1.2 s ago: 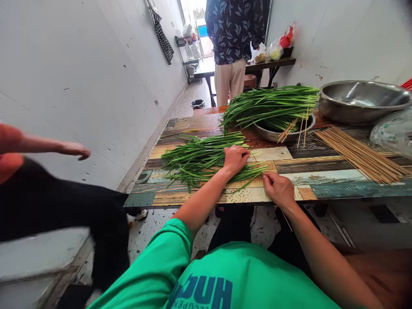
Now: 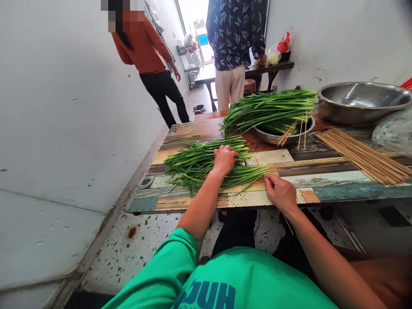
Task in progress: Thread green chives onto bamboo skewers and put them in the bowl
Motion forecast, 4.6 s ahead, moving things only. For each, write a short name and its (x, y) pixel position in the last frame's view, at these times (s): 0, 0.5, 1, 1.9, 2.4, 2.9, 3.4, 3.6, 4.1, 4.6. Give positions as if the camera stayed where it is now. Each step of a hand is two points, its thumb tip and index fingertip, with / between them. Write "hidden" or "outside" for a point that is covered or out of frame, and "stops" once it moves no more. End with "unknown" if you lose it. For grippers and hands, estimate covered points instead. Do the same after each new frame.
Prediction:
left hand: (236, 158)/(238, 157) (233, 150)/(235, 152) (247, 156)/(249, 154) (250, 157)/(252, 156) (250, 158)/(252, 156) (257, 163)/(258, 165) (241, 158)/(240, 158) (239, 159)/(240, 156) (239, 158)/(241, 157) (242, 153)/(242, 150)

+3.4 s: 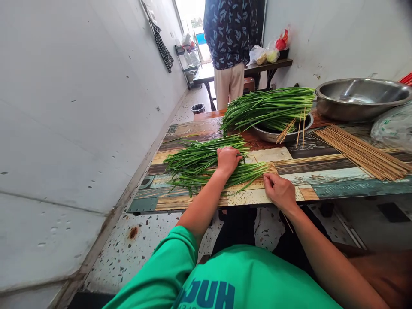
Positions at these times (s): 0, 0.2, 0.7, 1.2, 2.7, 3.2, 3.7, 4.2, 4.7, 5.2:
left hand: (240, 157)/(240, 157) (239, 158)/(239, 155) (239, 157)/(240, 156) (241, 152)/(241, 149) (246, 156)/(250, 155) (249, 161)/(252, 159) (243, 162)/(243, 162) (242, 155)/(245, 153) (247, 154)/(249, 154) (247, 155)/(249, 156)

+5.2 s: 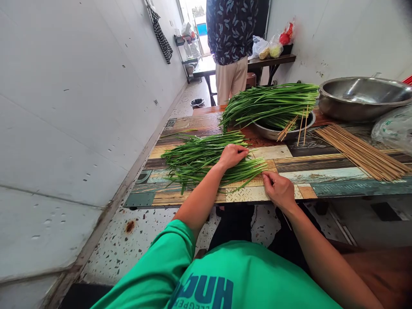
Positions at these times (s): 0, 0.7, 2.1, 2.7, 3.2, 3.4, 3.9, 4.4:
bamboo skewer: (265, 176) (265, 175) (264, 175) (270, 188) stops
right hand: (264, 176)/(261, 175) (264, 176)/(261, 174) (264, 172)/(264, 176) (255, 155)/(255, 157) (258, 147)/(260, 155) (255, 148)/(259, 157) (254, 151)/(258, 156) (261, 152)/(264, 165)

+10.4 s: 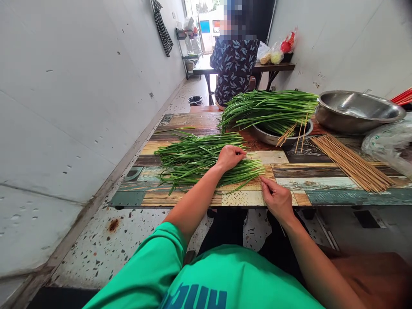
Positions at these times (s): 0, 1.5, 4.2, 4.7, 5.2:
bamboo skewer: (262, 180) (261, 179) (244, 173) (246, 173) (248, 173)
bunch of green chives: (227, 173) (223, 172) (208, 168) stops
left hand: (244, 155)/(246, 154) (209, 146)/(201, 150) (183, 174)/(185, 172) unknown
right hand: (263, 182)/(258, 176) (263, 183)/(259, 176) (242, 172)/(241, 164) unknown

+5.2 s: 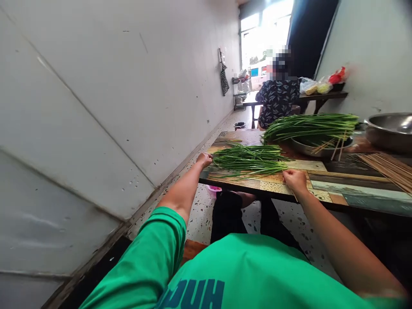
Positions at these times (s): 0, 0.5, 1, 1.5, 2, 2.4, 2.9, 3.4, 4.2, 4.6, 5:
bamboo skewer: (285, 174) (285, 173) (284, 173) (283, 175) (286, 190) (285, 191) (287, 190) (288, 178) (292, 183) (294, 184) (294, 186)
bunch of green chives: (250, 165) (253, 163) (252, 164) (254, 161) (254, 164) (252, 167) (252, 168) (258, 168) (256, 167) stops
left hand: (214, 160)/(215, 160) (242, 176)/(235, 162) (239, 177)/(236, 162) (279, 171)/(274, 147) (276, 170)/(276, 160) (275, 168)/(275, 168) (279, 172)/(277, 170) (262, 160)/(264, 162) (273, 146)/(270, 150) (272, 142)/(269, 149) (271, 148)/(272, 147)
right hand: (284, 172)/(282, 177) (285, 173)/(282, 172) (284, 174)/(281, 172) (284, 176)/(279, 172) (283, 178)/(278, 178) (284, 178)/(278, 180) (284, 177)/(281, 180) (287, 176)/(284, 179) (268, 155)/(265, 154) stops

